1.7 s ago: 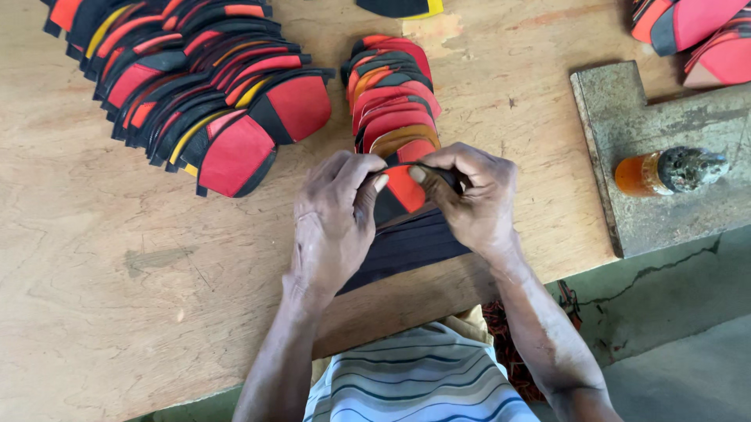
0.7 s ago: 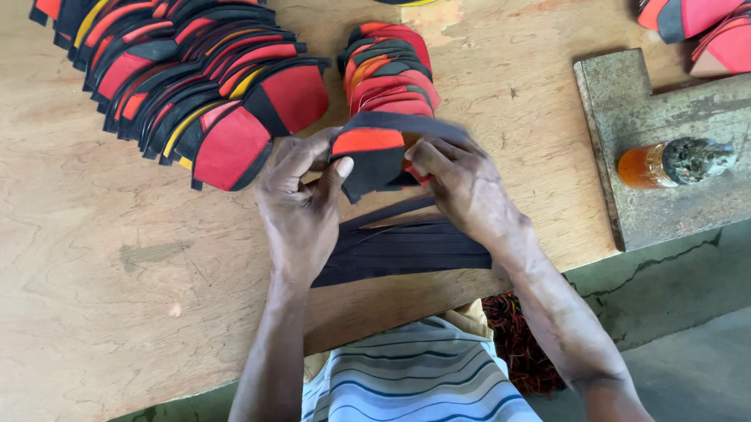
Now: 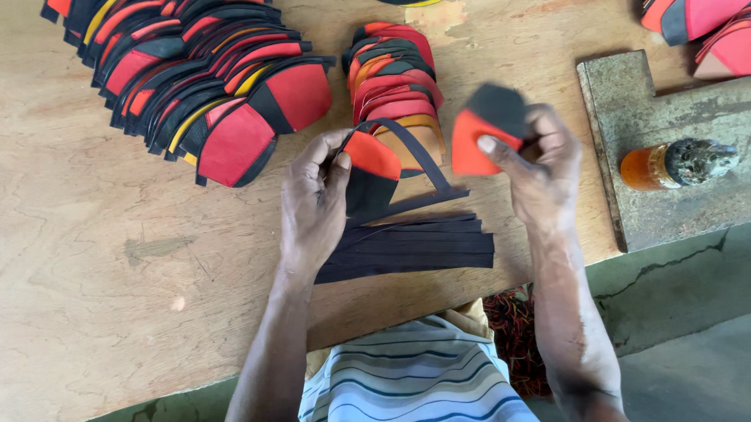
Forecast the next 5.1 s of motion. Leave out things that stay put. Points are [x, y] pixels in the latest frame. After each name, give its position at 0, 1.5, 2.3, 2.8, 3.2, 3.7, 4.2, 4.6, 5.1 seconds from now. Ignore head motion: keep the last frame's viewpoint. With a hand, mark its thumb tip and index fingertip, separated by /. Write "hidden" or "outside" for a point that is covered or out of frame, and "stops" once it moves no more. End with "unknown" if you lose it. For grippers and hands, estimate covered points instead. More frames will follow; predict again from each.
orange and black leather piece: [370, 173] [384, 224] [386, 227] [390, 212] [384, 217] stops
orange and black leather piece: [487, 129] [435, 210] [436, 209] [418, 206] [424, 215] [429, 223] stops
black binding strip: [407, 137] [409, 173] [410, 180] [406, 177] [410, 178] [407, 199] [410, 196] stops
left hand: [348, 153]/[356, 137] [397, 199]/[397, 189] [395, 205]/[397, 196] [397, 191]/[394, 187] [398, 194]/[396, 187] [399, 204]/[393, 195] [408, 206]/[395, 197] [405, 202]/[395, 196] [405, 198]/[395, 198]
right hand: [480, 137]/[504, 131] [418, 205]/[414, 196] [415, 211]/[415, 197] [414, 202]/[412, 184] [431, 196]/[423, 188] [417, 202]/[403, 185] [419, 190]/[422, 187] [430, 190]/[417, 186] [430, 199]/[417, 191]

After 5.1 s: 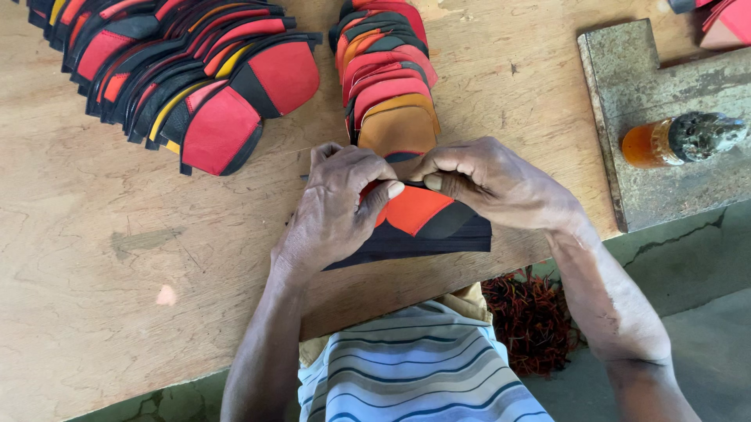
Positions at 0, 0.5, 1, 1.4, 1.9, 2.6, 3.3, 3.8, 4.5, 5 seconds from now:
orange and black leather piece: [377, 211] [381, 205] [374, 197] [373, 184] [379, 145] [376, 101] [360, 101] [345, 102] [318, 90] [296, 90]
orange and black leather piece: [427, 212] [444, 212] [440, 208] [444, 200] [446, 180] [392, 170] [381, 177] [378, 171] [370, 157] [362, 152]
black binding strip: [411, 183] [405, 182] [405, 175] [408, 162] [423, 130] [411, 122] [401, 133] [398, 131] [384, 116] [366, 103]
left hand: [400, 187]/[390, 187] [382, 184]/[377, 177] [379, 179]/[356, 171] [363, 164]/[341, 160] [334, 144]/[303, 143] [398, 163]/[400, 134] [384, 155]/[383, 125] [388, 155]/[379, 117] [382, 160]/[368, 101] [372, 148]/[346, 102]
right hand: [427, 187]/[413, 179] [428, 193]/[435, 178] [427, 186]/[430, 178] [436, 176]/[436, 171] [450, 152]/[451, 149] [416, 167]/[422, 132] [416, 159]/[413, 143] [413, 157]/[412, 137] [412, 161]/[409, 137] [404, 169]/[403, 144]

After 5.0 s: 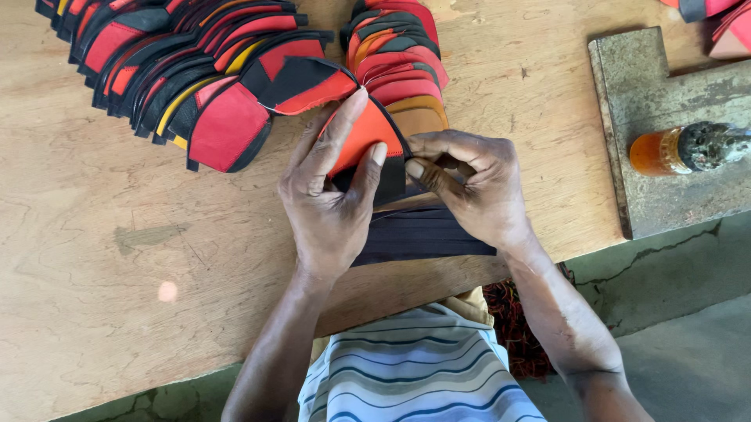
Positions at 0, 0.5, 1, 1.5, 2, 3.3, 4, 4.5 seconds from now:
orange and black leather piece: [306, 87] [284, 86] [275, 83] [268, 85] [282, 86] [317, 119] [348, 127] [391, 125]
orange and black leather piece: [371, 150] [363, 140] [355, 136] [355, 132] [354, 136] [380, 163] [395, 155] [435, 165]
black binding strip: [375, 102] [358, 90] [345, 81] [344, 77] [339, 78] [402, 119] [397, 113] [421, 117]
left hand: [381, 146]/[357, 100] [380, 146]/[340, 95] [375, 145]/[326, 87] [379, 152]/[328, 91] [386, 160]/[322, 87] [377, 168]/[400, 136] [380, 181]/[404, 160] [429, 210]/[427, 176]
right hand: [410, 169]/[410, 143] [407, 170]/[406, 146] [403, 173]/[404, 150] [410, 171]/[409, 148] [420, 162]/[409, 152] [408, 156]/[401, 160] [408, 138]/[413, 127] [426, 138]/[427, 121]

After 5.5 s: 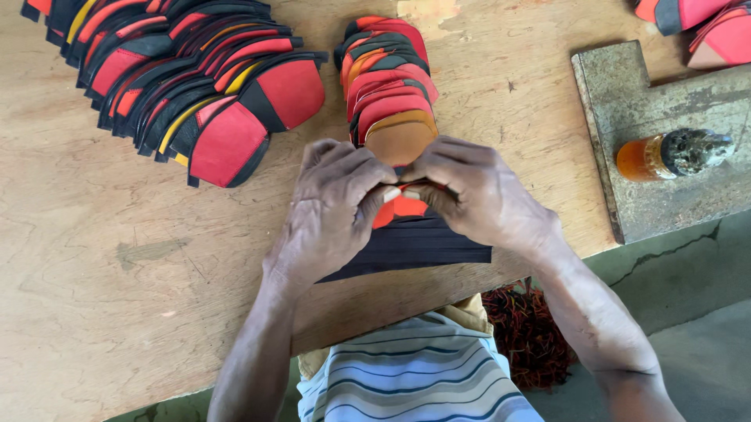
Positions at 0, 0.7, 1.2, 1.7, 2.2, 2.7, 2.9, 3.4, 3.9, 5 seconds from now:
orange and black leather piece: [383, 213] [376, 209] [372, 209] [363, 200] [358, 207] [340, 210] [342, 211] [249, 153] [260, 154] [209, 144]
orange and black leather piece: [411, 204] [430, 184] [423, 184] [413, 176] [404, 169] [389, 185] [388, 185] [312, 134] [288, 114] [272, 107]
black binding strip: [400, 182] [398, 167] [395, 169] [387, 163] [377, 174] [350, 174] [348, 177] [270, 124] [249, 115] [224, 105]
left hand: [394, 190]/[391, 179] [384, 182]/[380, 169] [386, 186]/[378, 172] [380, 176]/[371, 170] [362, 191]/[364, 179] [334, 196]/[343, 159] [336, 194]/[341, 162] [261, 166]/[255, 142] [269, 193]/[274, 170] [294, 178]/[273, 139]
right hand: [408, 194]/[411, 177] [444, 160]/[451, 157] [440, 163]/[448, 159] [438, 152]/[454, 153] [424, 177]/[449, 155] [412, 168]/[416, 153] [408, 167]/[415, 155] [328, 119]/[329, 100] [315, 146]/[268, 84] [417, 152]/[410, 113]

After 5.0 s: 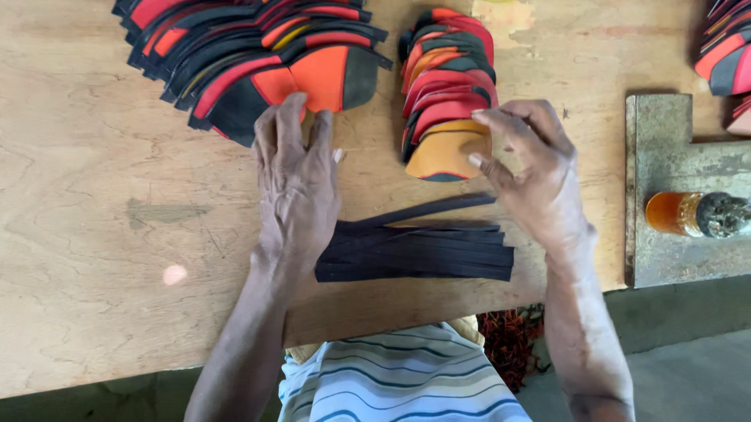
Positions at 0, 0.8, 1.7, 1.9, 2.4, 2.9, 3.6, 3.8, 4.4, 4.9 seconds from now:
black binding strip: [413, 211] [402, 195] [543, 181] [561, 178] [507, 167] [456, 163] [454, 163] [454, 164] [448, 160] [448, 159]
tan leather piece with dark patch: [446, 156] [446, 156] [446, 156] [461, 153] [437, 177] [452, 206] [448, 205] [448, 208] [439, 199] [441, 193]
left hand: [336, 157]/[325, 112] [393, 210]/[404, 178] [434, 178]/[437, 145] [440, 171]/[469, 126] [441, 160]/[438, 135] [454, 176]/[458, 147] [449, 171]/[452, 158] [450, 171]/[453, 159] [440, 162]/[446, 149] [444, 155]/[439, 153]
right hand: [467, 156]/[475, 115] [434, 197]/[437, 187] [543, 173]/[534, 163] [565, 173]/[566, 159] [518, 171]/[521, 159] [467, 175]/[471, 166] [465, 175]/[469, 165] [467, 178]/[470, 164] [462, 176]/[462, 168] [461, 179]/[459, 164]

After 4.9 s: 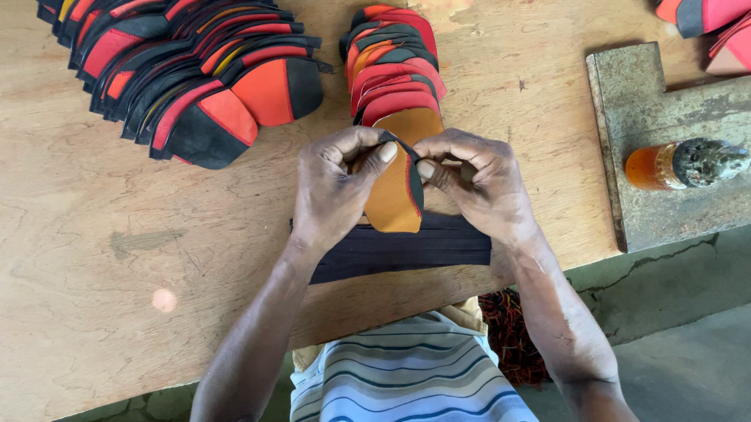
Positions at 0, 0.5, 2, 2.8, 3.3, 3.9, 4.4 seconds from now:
black binding strip: [411, 151] [417, 147] [406, 143] [399, 136] [399, 136] [392, 134] [392, 135]
tan leather piece with dark patch: [393, 188] [399, 185] [386, 176] [370, 157] [363, 149] [355, 140] [359, 145]
left hand: [395, 150]/[392, 148] [403, 172]/[396, 155] [393, 153]/[386, 136] [390, 154]/[367, 110] [389, 153]/[356, 100] [384, 150]/[341, 91] [395, 162]/[356, 92]

